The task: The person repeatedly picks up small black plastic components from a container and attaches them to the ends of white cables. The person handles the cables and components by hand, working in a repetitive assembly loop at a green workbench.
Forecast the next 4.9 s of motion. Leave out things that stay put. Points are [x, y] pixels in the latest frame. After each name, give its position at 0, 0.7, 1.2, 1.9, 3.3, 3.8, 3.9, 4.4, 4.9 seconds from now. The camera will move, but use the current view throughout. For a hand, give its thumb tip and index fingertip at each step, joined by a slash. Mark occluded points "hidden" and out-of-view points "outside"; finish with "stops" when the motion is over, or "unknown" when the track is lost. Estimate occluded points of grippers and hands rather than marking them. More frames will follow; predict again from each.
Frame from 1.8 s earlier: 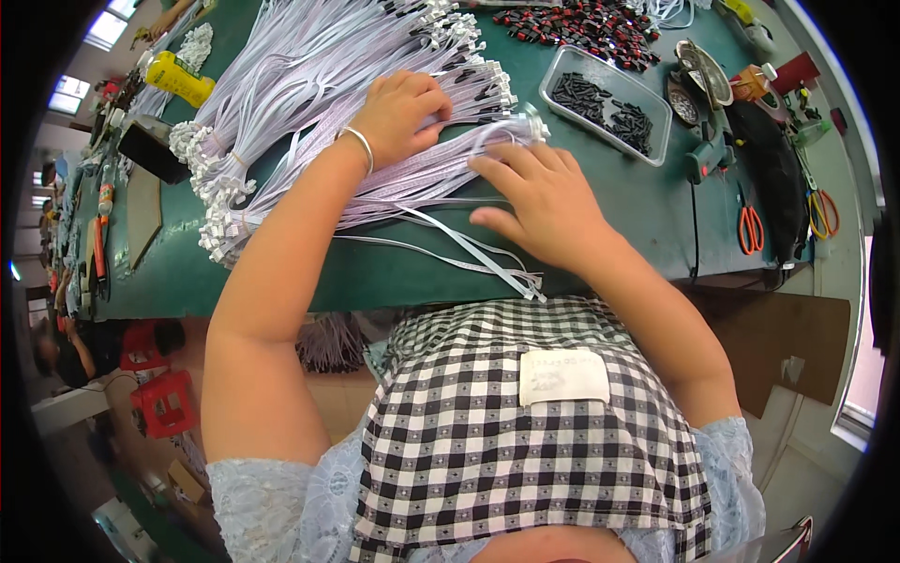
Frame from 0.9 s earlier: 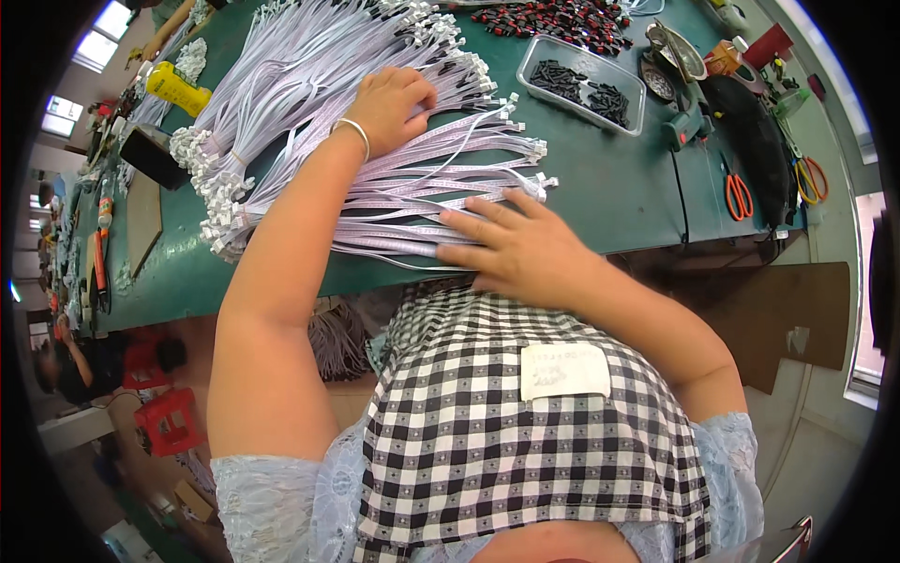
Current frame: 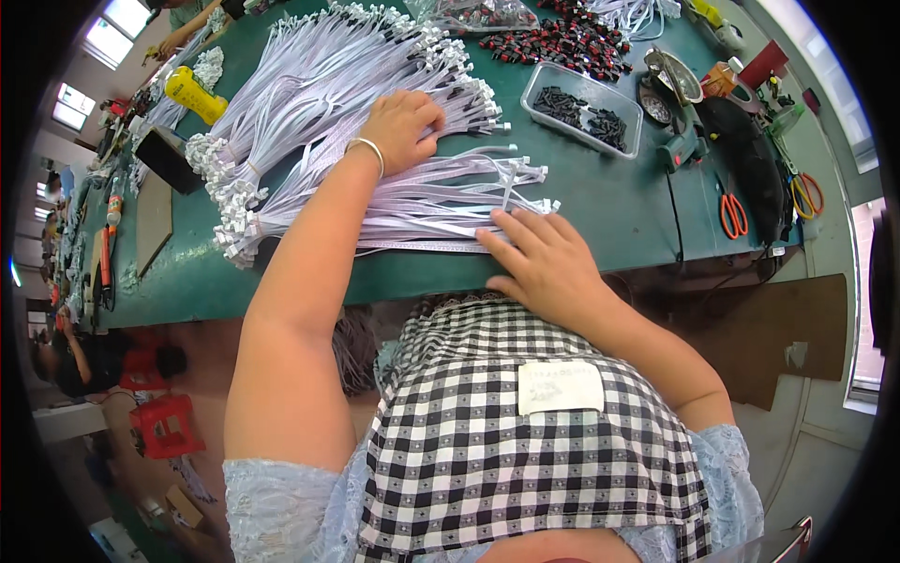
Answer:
bundle of white flat cables: [401, 200] [402, 203] [404, 204] [411, 201] [397, 194] [377, 182] stops
left hand: [428, 138]/[434, 126] [426, 137]/[432, 124] [425, 136]/[431, 126] [421, 135]/[426, 125] [420, 129]/[426, 121] [475, 148]/[481, 137] [488, 158]/[491, 148] [492, 167]/[493, 162] [490, 176]/[490, 175]
right hand: [491, 285]/[487, 233] [517, 229]/[526, 177] [518, 227]/[524, 179] [531, 211]/[536, 168] [514, 235]/[500, 205] [572, 164]/[563, 136] [590, 114]/[581, 93] [585, 127]/[583, 120] [581, 110]/[572, 102]

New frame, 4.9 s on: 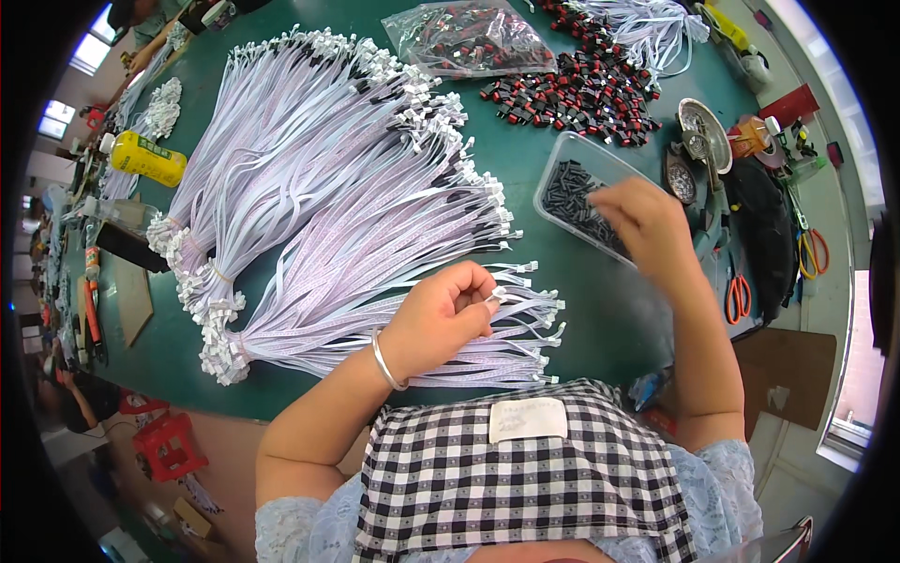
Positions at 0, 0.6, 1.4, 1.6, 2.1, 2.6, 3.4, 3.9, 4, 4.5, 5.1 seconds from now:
white flat cable with connector: [489, 297] [486, 297] [491, 301] [491, 314] [506, 315] [500, 227] hidden hidden hidden hidden hidden
small black plastic sleeve: [589, 201] [515, 291] [504, 304] [508, 311] [509, 315] [504, 228] hidden hidden hidden hidden hidden
left hand: [495, 305]/[494, 298] [490, 305]/[489, 304] [494, 311]/[493, 304] [487, 328]/[487, 307] [489, 329]/[485, 296] [484, 233]/[484, 217] [490, 287]/[503, 275] [502, 295]/[501, 273] [505, 301]/[503, 280] [499, 293]/[493, 276] [495, 307]/[491, 292]
right hand: [605, 211]/[596, 199] [524, 297]/[519, 287] [514, 307]/[507, 295] [512, 310]/[507, 275] [517, 318]/[488, 260] [575, 217]/[568, 185] [621, 217]/[617, 209] [582, 245]/[585, 241] [543, 293]/[545, 284] [526, 290]/[522, 276] [527, 291]/[528, 279]

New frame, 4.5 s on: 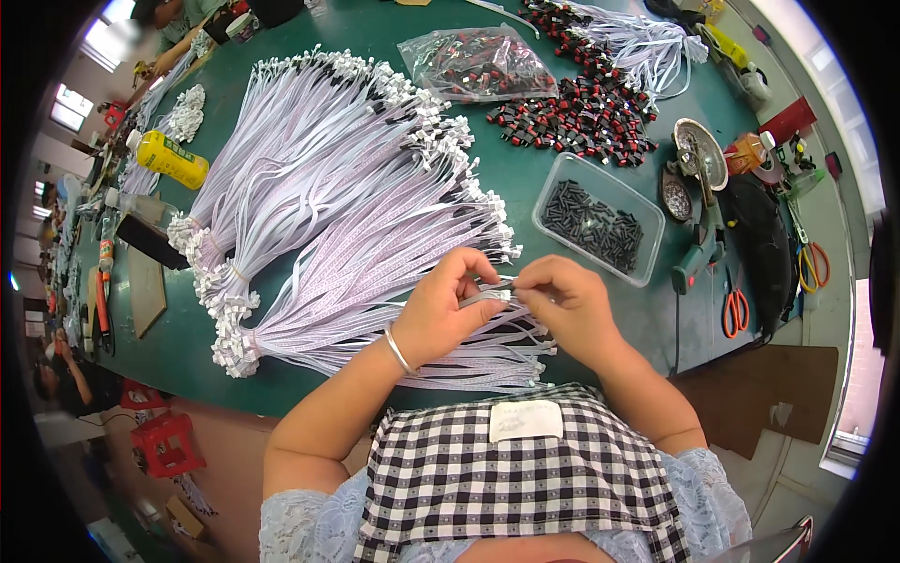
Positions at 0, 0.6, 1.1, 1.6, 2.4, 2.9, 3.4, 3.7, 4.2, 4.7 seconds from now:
white flat cable with connector: [494, 294] [496, 293] [487, 284] [489, 287] [491, 294] [498, 299] [494, 244] hidden hidden hidden
small black plastic sleeve: [513, 286] [512, 290] [516, 282] [508, 288] [509, 303] [503, 298] [496, 245] hidden hidden hidden
left hand: [497, 300]/[492, 284] [493, 314]/[490, 299] [492, 303]/[491, 294] [496, 305]/[494, 297] [492, 313]/[488, 307] [474, 315]/[479, 286] [476, 253]/[479, 249] [496, 284]/[506, 279] [490, 283]/[495, 278] [487, 283]/[490, 272]
right hand: [522, 297]/[518, 284] [521, 297]/[522, 284] [522, 294]/[521, 282] [520, 296]/[519, 285] [523, 307]/[519, 297] [510, 307]/[503, 295] [588, 235]/[583, 218] [591, 246]/[589, 235] [606, 232]/[614, 225] [617, 230]/[604, 221]

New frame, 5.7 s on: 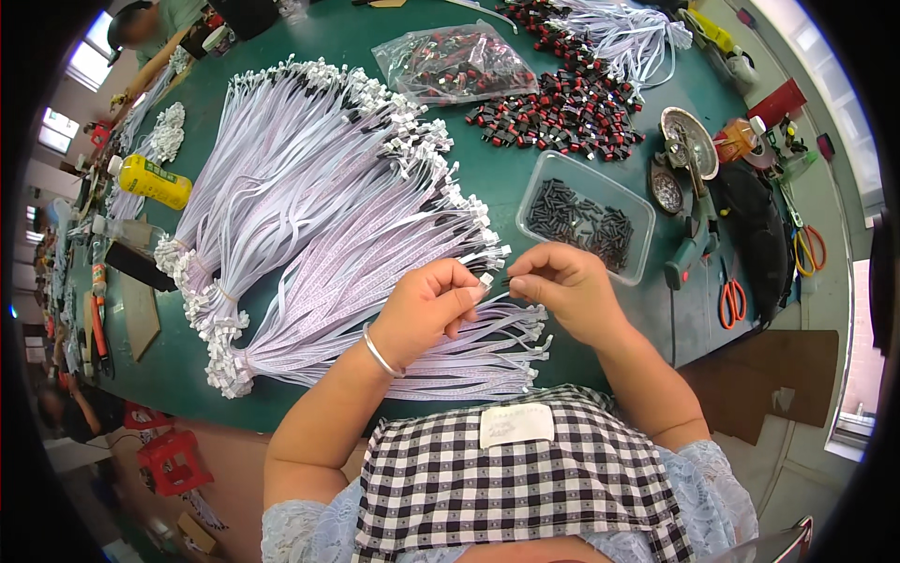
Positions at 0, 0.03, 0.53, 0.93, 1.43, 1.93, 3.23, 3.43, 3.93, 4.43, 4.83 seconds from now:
white flat cable with connector: [482, 284] [482, 284] [483, 285] [484, 284] [480, 299] [467, 264] hidden hidden hidden hidden hidden
small black plastic sleeve: [506, 280] [506, 280] [498, 284] [495, 287] [487, 297] [471, 264] hidden hidden hidden hidden hidden
white flat cable with connector: hidden hidden hidden hidden hidden [502, 289] [512, 284] [503, 292] [492, 295] [483, 294] [483, 289]
left hand: [479, 290]/[480, 293] [478, 290]/[479, 293] [479, 289]/[480, 295] [480, 290]/[480, 293] [468, 311]/[470, 286] [449, 271]/[446, 260] [497, 295]/[506, 281] [492, 303]/[497, 290] [488, 311]/[492, 291] [487, 306]/[488, 298] [485, 301]/[480, 297]
right hand: [515, 283]/[513, 275] [514, 283]/[512, 274] [506, 285]/[505, 276] [504, 289]/[502, 282] [492, 298]/[488, 267] [615, 444]/[628, 435] [597, 379]/[602, 370] [615, 437]/[619, 436] [569, 201]/[570, 191] [576, 206]/[581, 200] [585, 209]/[588, 200]

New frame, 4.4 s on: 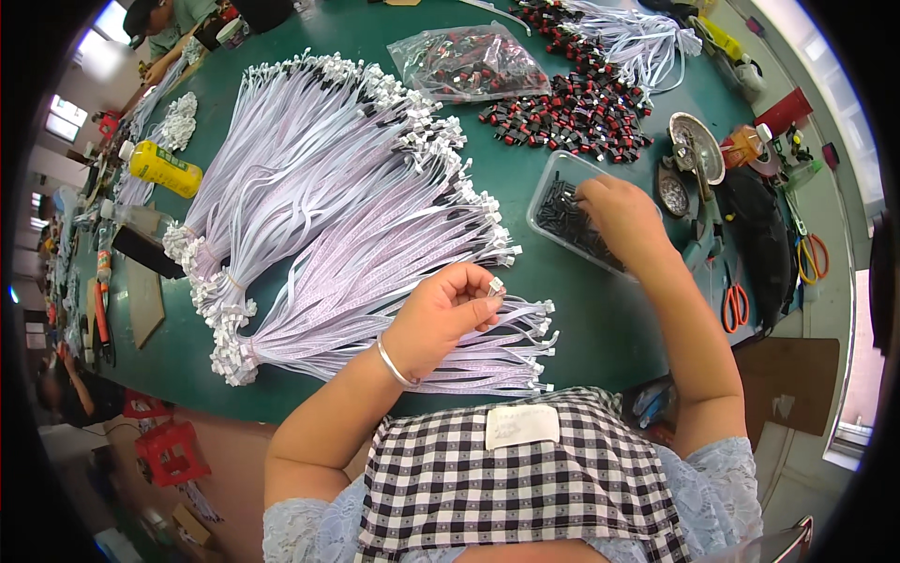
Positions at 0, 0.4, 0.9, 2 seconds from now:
small black plastic sleeve: hidden [585, 206] [505, 286] [499, 286]
left hand: [496, 300]/[496, 292] [493, 295]/[488, 291] [490, 291]/[491, 284] [490, 281]/[490, 272]
right hand: [585, 206]/[590, 200] [593, 209]/[597, 200] [512, 288]/[508, 285] [504, 289]/[502, 266]

